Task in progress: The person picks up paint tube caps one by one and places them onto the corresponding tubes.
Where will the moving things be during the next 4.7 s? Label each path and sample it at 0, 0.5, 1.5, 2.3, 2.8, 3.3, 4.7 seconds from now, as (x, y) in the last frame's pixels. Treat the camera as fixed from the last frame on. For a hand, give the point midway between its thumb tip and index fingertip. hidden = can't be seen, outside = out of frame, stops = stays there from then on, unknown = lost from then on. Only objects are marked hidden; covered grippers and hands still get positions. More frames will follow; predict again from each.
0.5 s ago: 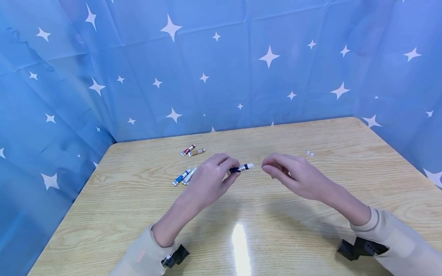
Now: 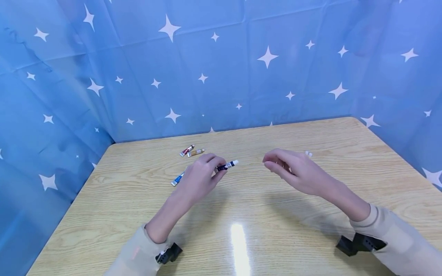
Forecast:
dark blue paint tube: (225, 166) (210, 170) (193, 181) (190, 186) stops
small white cap: (236, 163) (219, 167) (199, 175) (197, 180) stops
left hand: (231, 169) (216, 175) (196, 185) (194, 186) (196, 169) (197, 157) (203, 154)
right hand: (271, 165) (272, 165) (274, 163) (276, 160) (283, 152) (295, 141) (314, 154)

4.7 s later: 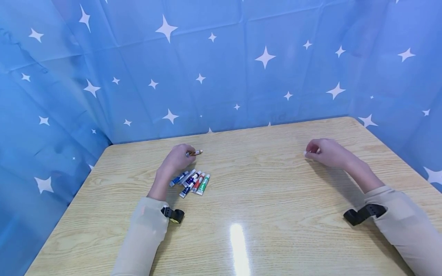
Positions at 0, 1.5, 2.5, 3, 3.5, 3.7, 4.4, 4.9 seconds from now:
ochre paint tube: (195, 153) (195, 158) (219, 159) (229, 165) (238, 174) (240, 175) (243, 176) (245, 176)
small white cap: hidden (304, 146) (281, 146) (269, 156) (259, 169) stops
left hand: (201, 155) (200, 162) (225, 162) (235, 168) (244, 177) (246, 179) (251, 180) (254, 180)
right hand: (312, 154) (310, 147) (289, 149) (277, 160) (266, 171) stops

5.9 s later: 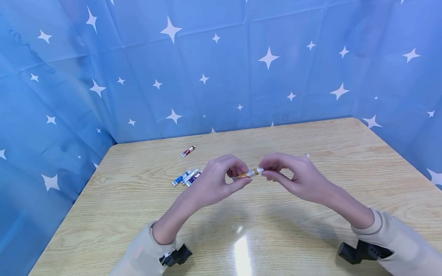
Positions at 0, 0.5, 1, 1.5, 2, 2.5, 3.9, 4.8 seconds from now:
ochre paint tube: (246, 174) (247, 177) (247, 176) (249, 179) (250, 178) (246, 176) (199, 180) (195, 191)
small white cap: (260, 170) (261, 172) (262, 172) (264, 174) (264, 174) (260, 174) (206, 174) (199, 179)
left hand: (254, 179) (256, 180) (256, 180) (258, 182) (258, 182) (254, 178) (203, 183) (195, 159)
right hand: (267, 172) (268, 174) (268, 174) (270, 177) (270, 177) (267, 177) (285, 154) (301, 144)

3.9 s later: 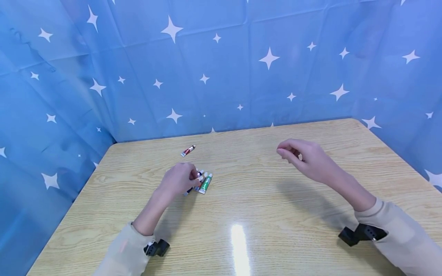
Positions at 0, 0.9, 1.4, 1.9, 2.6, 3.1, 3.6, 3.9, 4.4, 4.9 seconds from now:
ochre paint tube: (199, 179) (195, 190) (195, 190) (195, 190) (195, 190) (195, 190) (195, 190) (195, 190) hidden hidden
dark red paint tube: (188, 151) (188, 151) (188, 151) (189, 149) (193, 154) (198, 150) (214, 152) (229, 157) (243, 166) (247, 173)
small white cap: (307, 156) (307, 156) (307, 156) (305, 156) (307, 159) (299, 151) (282, 150) (276, 154) (266, 163) (259, 171)
left hand: (203, 183) (195, 159) (192, 148) (195, 149) (196, 160) (203, 154) (219, 156) (233, 161) (247, 172) (253, 178)
right hand: (285, 154) (301, 144) (309, 150) (309, 157) (313, 160) (304, 153) (289, 153) (281, 158) (272, 166) (267, 173)

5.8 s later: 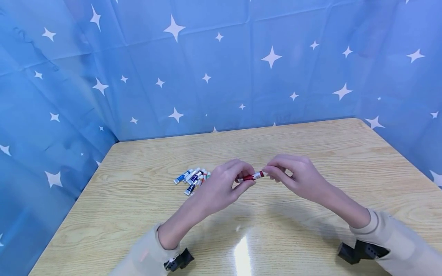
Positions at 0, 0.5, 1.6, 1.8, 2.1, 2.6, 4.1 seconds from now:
dark red paint tube: (252, 177) (253, 174) (252, 174) (253, 174) (253, 175) (254, 177) (214, 177)
small white cap: (266, 173) (266, 170) (266, 169) (266, 169) (266, 170) (267, 173) (223, 175)
left hand: (259, 180) (259, 179) (259, 178) (259, 178) (260, 180) (261, 182) (219, 181)

